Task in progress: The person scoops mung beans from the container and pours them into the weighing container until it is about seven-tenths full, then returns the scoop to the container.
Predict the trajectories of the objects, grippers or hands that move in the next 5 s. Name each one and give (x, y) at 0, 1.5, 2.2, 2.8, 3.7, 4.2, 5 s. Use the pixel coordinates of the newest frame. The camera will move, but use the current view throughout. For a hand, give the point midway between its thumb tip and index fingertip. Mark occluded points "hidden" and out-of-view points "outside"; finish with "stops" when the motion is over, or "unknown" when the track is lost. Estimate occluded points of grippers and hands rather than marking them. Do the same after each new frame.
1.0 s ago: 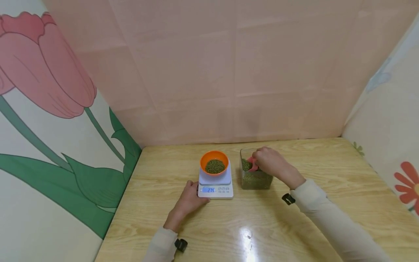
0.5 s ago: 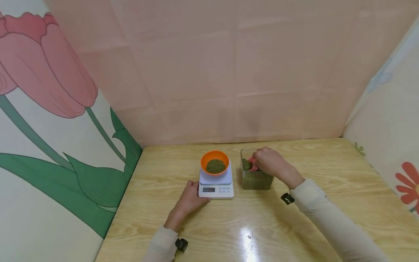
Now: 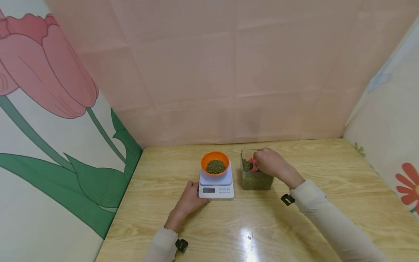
right hand: (264, 164) (266, 160) (265, 159) (267, 159) (269, 159) (271, 158) (273, 158)

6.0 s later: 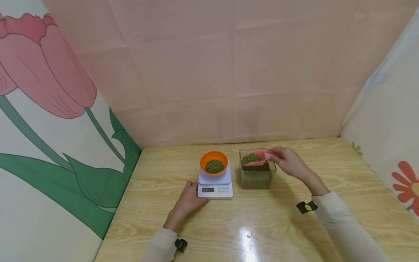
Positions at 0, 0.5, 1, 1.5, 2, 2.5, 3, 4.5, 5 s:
pink plastic scoop: (255, 158) (257, 157) (257, 157) (257, 156) (256, 155) (254, 154) (251, 153) (235, 151) (232, 151)
right hand: (274, 156) (275, 155) (276, 155) (277, 155) (276, 153) (272, 152) (270, 151) (253, 149) (251, 151)

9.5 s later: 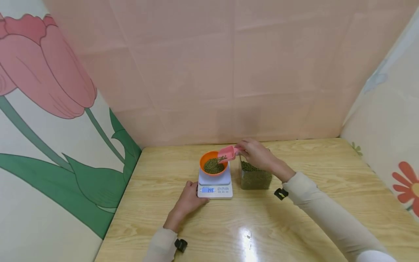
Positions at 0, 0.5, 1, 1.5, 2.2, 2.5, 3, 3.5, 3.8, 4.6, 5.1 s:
pink plastic scoop: (228, 154) (228, 154) (228, 154) (229, 154) (234, 152) (237, 151) (244, 150) (252, 150) (257, 150) (263, 151) (264, 154)
right hand: (244, 151) (243, 152) (244, 152) (246, 152) (252, 150) (255, 149) (263, 148) (271, 148) (276, 148) (282, 149) (281, 152)

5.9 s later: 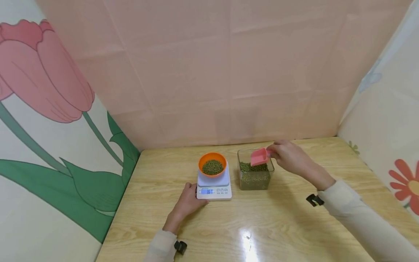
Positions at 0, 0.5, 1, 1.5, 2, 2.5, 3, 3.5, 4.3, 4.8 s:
pink plastic scoop: (260, 156) (260, 158) (259, 160) (258, 161) (255, 162) (254, 163) (251, 164) stops
right hand: (277, 154) (275, 155) (273, 158) (270, 160) (269, 161) (267, 162) (267, 162) (264, 162) stops

